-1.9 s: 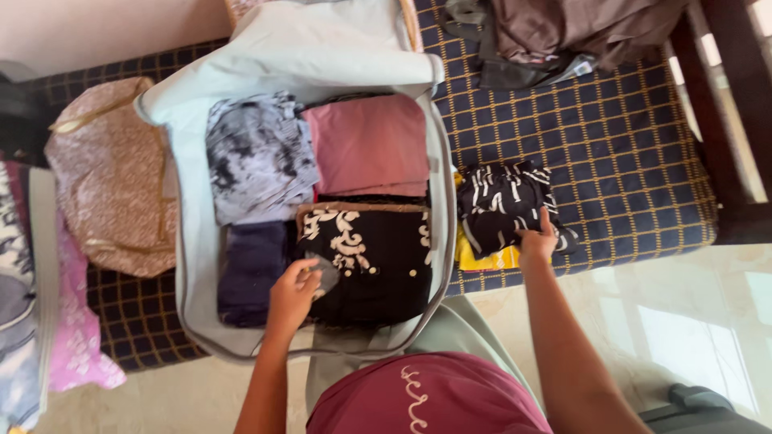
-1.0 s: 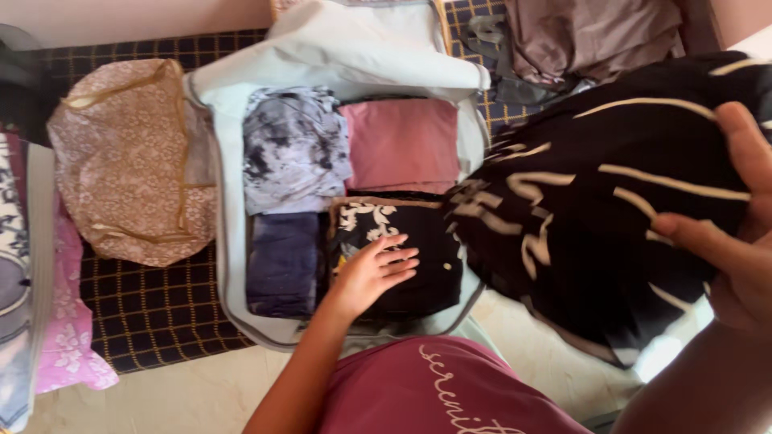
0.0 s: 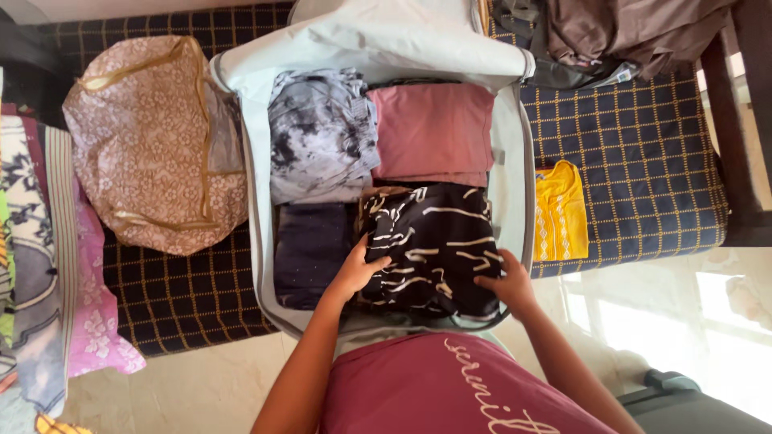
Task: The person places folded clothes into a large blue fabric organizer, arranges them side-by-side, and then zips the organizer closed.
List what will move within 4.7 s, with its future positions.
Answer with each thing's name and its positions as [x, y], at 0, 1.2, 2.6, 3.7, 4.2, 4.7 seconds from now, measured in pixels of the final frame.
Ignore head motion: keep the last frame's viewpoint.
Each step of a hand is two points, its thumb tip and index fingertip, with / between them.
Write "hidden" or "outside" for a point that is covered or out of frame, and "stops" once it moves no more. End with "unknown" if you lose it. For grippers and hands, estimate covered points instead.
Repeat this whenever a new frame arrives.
black garment with white line pattern: [431, 250] [433, 248] [452, 240] [407, 147] [404, 137] [407, 139]
left hand: [389, 259]/[378, 230] [403, 254]/[393, 231] [399, 230]/[391, 183] [362, 163]/[337, 142] [413, 189]/[412, 179] [495, 247]/[484, 235]
right hand: [476, 281]/[490, 253] [501, 249]/[489, 254] [508, 225]/[500, 214] [512, 141]/[512, 132] stops

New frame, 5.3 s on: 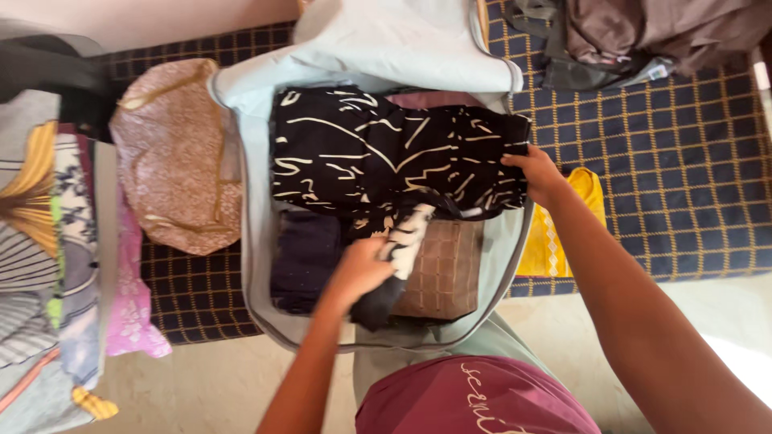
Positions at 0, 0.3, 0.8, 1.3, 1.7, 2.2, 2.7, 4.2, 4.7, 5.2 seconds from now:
black garment with white line pattern: [398, 154] [405, 159] [415, 164] [423, 161] [414, 157] [343, 153] [342, 157] [435, 241] [449, 245] [424, 260]
black garment with white floral print: [388, 263] [307, 233] [304, 141] [345, 147] [332, 148] hidden hidden hidden [411, 210] hidden
left hand: [389, 265]/[393, 255] [270, 233]/[280, 215] [337, 148]/[327, 117] [376, 161]/[375, 148] [317, 126]/[310, 105] [309, 151]/[301, 136] [299, 151]/[295, 151] [391, 243]/[386, 234] [420, 250]/[395, 234] [380, 274]/[353, 252]
right hand: [504, 160]/[502, 151] [507, 165]/[506, 156] [503, 165]/[501, 154] [491, 162]/[490, 151] [464, 155]/[466, 144] [378, 149]/[384, 140] [353, 164]/[360, 149] [474, 270]/[473, 269] [485, 267]/[480, 273] [463, 299]/[484, 312]

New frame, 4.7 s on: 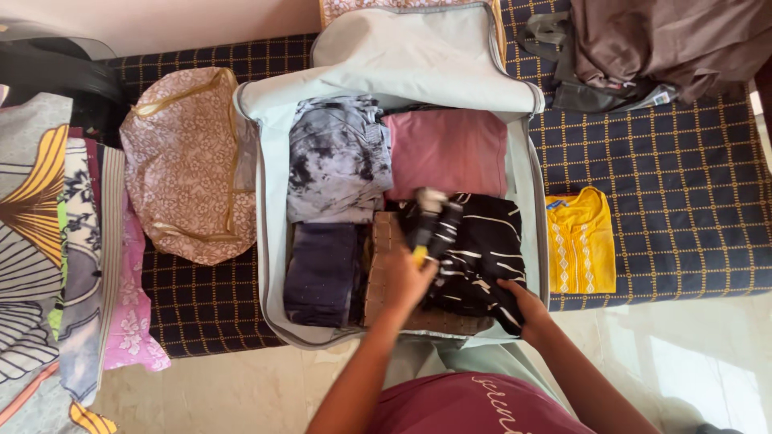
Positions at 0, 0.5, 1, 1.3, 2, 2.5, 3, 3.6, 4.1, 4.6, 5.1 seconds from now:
black garment with white line pattern: [464, 259] [438, 274] [442, 259] stops
folded yellow embroidered top: [579, 242] [579, 242] [579, 242] [579, 242] [579, 228] [587, 228] [702, 200] [455, 181] [450, 163] [434, 151] [446, 150]
folded maroon top with gold print: hidden hidden hidden hidden hidden [576, 220] [576, 220] [576, 220] [576, 220] [576, 220] [562, 238]
left hand: [437, 263]/[412, 247] [396, 288]/[367, 264] [462, 316]/[509, 311] [468, 320]/[509, 313] [443, 294]/[447, 288] [427, 280]/[430, 272] [487, 265]/[512, 276] [417, 179]/[421, 174] [410, 164]/[395, 154] [474, 178]/[491, 117] [472, 204]/[471, 170]
right hand: [502, 282]/[496, 287] [480, 313]/[500, 327] [510, 354]/[505, 347] [507, 350]/[506, 343] [569, 257]/[562, 269] [582, 239]/[584, 233] [715, 236]/[717, 192] [495, 185]/[487, 170] [490, 156]/[505, 127] [497, 153]/[511, 99] [571, 265]/[567, 271]

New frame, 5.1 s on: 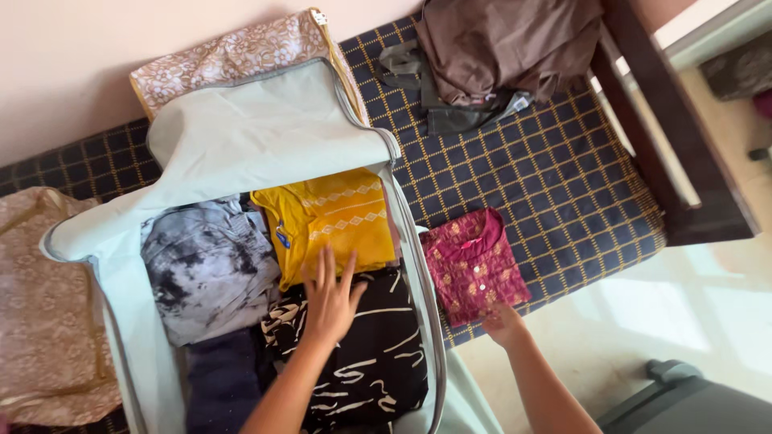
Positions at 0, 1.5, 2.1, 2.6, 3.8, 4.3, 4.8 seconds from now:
folded maroon top with gold print: [473, 265] [283, 355] [229, 253] [197, 274] [209, 270] stops
left hand: [364, 282]/[352, 248] [197, 403]/[208, 363] [180, 306]/[147, 293] [71, 289]/[39, 286] [121, 409]/[107, 395] [331, 382]/[282, 340] outside/[242, 384]
right hand: [488, 291]/[487, 297] [326, 326]/[318, 302] [274, 262]/[282, 225] [196, 287]/[149, 267] [354, 382]/[324, 328] [356, 408]/[340, 339] [362, 412]/[349, 331]

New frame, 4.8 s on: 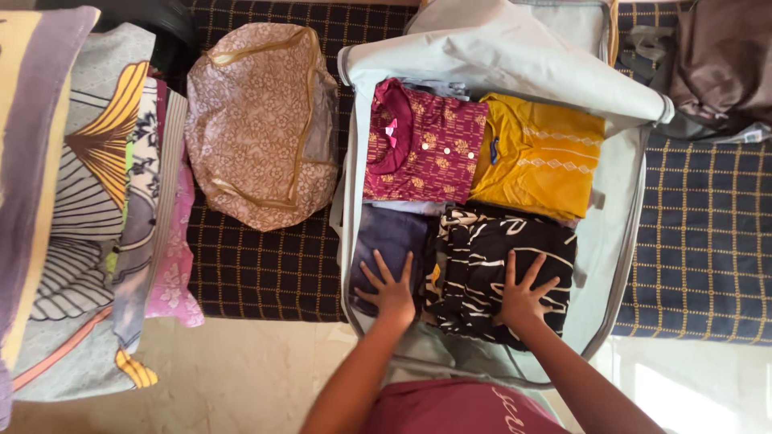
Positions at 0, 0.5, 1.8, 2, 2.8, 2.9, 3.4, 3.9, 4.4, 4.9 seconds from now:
folded maroon top with gold print: [425, 147] [425, 147] [415, 152] [414, 150] [409, 139] [413, 138] [439, 193] [417, 151] [410, 144] [412, 144]
left hand: [405, 301]/[409, 247] [405, 299]/[406, 250] [422, 183]/[414, 193] [420, 179]/[415, 190] [401, 152]/[395, 150] [401, 161]/[398, 158] [397, 197]/[405, 165] [373, 138]/[362, 131] [411, 144]/[397, 117] [518, 218]/[526, 222]
right hand: [489, 324]/[513, 251] [486, 325]/[511, 251] [492, 286]/[506, 248] [495, 286]/[505, 249] [497, 267]/[502, 248] [494, 244]/[490, 233] [511, 166]/[480, 160] [483, 116]/[455, 116] [544, 162]/[576, 151] [562, 164]/[565, 172]

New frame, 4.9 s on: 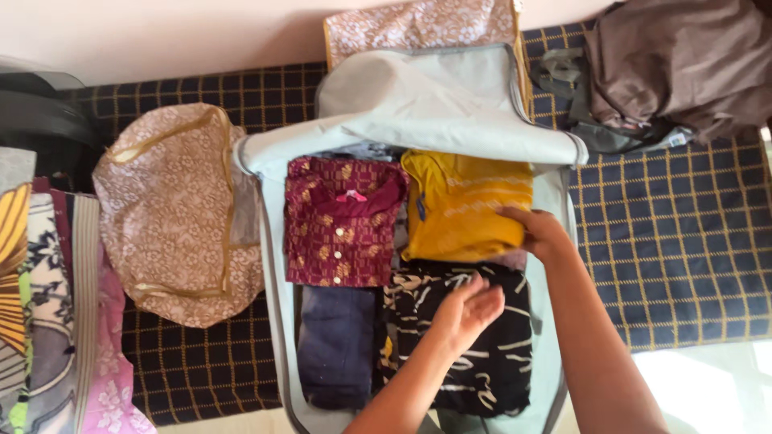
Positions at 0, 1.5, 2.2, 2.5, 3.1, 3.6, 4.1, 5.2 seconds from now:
folded yellow embroidered top: [468, 207] [477, 231] [462, 218] [462, 218] [462, 218] [462, 218] [462, 218] hidden
large light blue fabric organizer: [413, 265] [413, 265] [413, 265] [413, 265] [413, 265] [413, 265] [413, 265] [431, 273]
left hand: [467, 275]/[477, 276] [434, 219]/[421, 194] [466, 198]/[461, 170] [394, 225]/[385, 204] [377, 208]/[370, 183] [376, 256]/[363, 229] [296, 214]/[283, 217] [233, 275]/[231, 258]
right hand: [502, 209]/[508, 211] [526, 219]/[532, 201] [467, 192]/[496, 168] [470, 189]/[500, 164] [429, 217]/[447, 187] [414, 281]/[432, 253] [509, 241]/[537, 219] [645, 259]/[647, 252]

